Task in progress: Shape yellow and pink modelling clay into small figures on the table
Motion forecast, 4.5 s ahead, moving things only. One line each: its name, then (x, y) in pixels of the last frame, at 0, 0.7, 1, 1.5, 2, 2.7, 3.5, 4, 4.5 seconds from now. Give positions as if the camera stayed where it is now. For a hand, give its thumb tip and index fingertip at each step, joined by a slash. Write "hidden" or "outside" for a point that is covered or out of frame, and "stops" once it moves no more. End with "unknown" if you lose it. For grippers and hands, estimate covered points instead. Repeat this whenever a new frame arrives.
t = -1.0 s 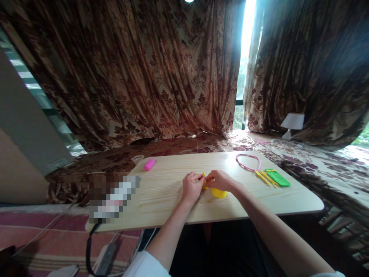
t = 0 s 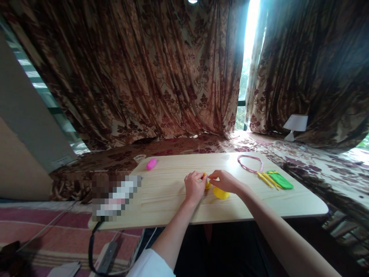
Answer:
left hand: (207, 175)/(206, 175) (206, 175)/(207, 177) (206, 176)/(207, 178) (207, 177)/(205, 178) (207, 178)/(204, 180) (207, 182)/(206, 181) (207, 184)/(207, 182) (208, 181)/(206, 180) (208, 181)/(206, 180)

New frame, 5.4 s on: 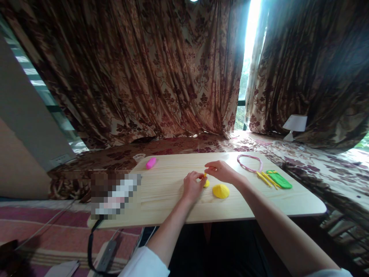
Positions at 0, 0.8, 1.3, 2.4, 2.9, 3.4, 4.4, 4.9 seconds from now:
small yellow clay stem with flared base: (206, 182) (201, 180) (202, 180) (202, 181) (202, 179) (202, 180) (199, 179) (199, 179)
right hand: (209, 170)/(206, 170) (211, 182)/(204, 183) (211, 182)/(205, 185) (210, 175)/(199, 170) (211, 177)/(199, 172) (210, 178)/(197, 173) (199, 177)/(199, 175) (203, 174)/(203, 173)

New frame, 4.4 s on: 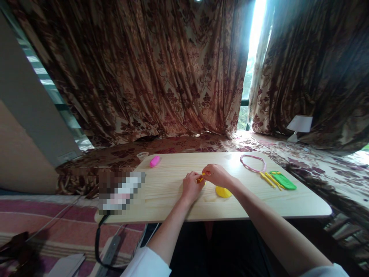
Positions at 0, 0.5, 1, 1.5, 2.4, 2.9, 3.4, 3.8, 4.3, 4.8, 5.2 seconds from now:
right hand: (202, 176)/(203, 174) (207, 174)/(207, 172) (203, 174)/(203, 175) (201, 174)/(202, 175) (212, 175)/(199, 171) (212, 174)/(201, 170) (203, 176)/(202, 173) (202, 176)/(202, 176) (201, 175)/(203, 176) (205, 173)/(207, 173) (203, 176)/(204, 176)

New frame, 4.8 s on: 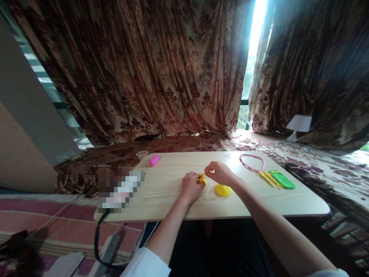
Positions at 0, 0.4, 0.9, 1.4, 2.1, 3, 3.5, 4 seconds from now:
right hand: (206, 172)/(207, 172) (203, 175)/(205, 175) (204, 171)/(204, 172) (203, 174)/(204, 173) (204, 173)/(205, 173) (206, 173)/(204, 173) (214, 174)/(203, 170) (214, 177)/(202, 172)

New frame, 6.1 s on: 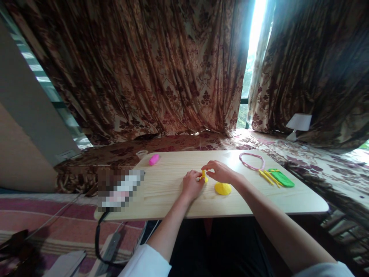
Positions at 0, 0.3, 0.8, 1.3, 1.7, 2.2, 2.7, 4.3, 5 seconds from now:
right hand: (209, 171)/(202, 169) (205, 174)/(203, 172) (208, 171)/(201, 170) (203, 172)/(203, 171) (205, 172)/(205, 169) (210, 180)/(209, 177) (211, 181)/(210, 177) (205, 173)/(205, 171) (203, 173)/(204, 173)

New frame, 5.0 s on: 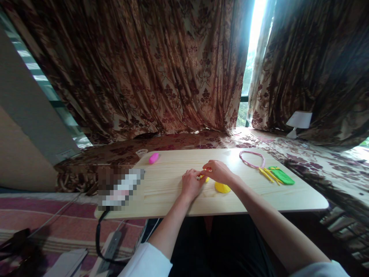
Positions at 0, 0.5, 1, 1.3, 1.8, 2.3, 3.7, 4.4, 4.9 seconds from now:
wide yellow clay cone: (223, 187) (223, 187) (223, 187) (223, 187) (226, 185) (225, 181) (223, 202) (224, 207) (224, 208)
left hand: (205, 177)/(202, 175) (205, 176)/(202, 176) (204, 180)/(203, 173) (201, 173)/(201, 173) (208, 173)/(206, 178) (204, 192)/(201, 181) (215, 202)/(216, 205) (214, 202)/(217, 201) (214, 201)/(217, 200)
right hand: (202, 171)/(204, 171) (203, 172)/(202, 174) (218, 164)/(212, 163) (233, 181)/(228, 180) (232, 184)/(228, 179) (224, 184)/(223, 173) (223, 198)/(217, 195) (222, 201)/(218, 198) (223, 201)/(219, 198)

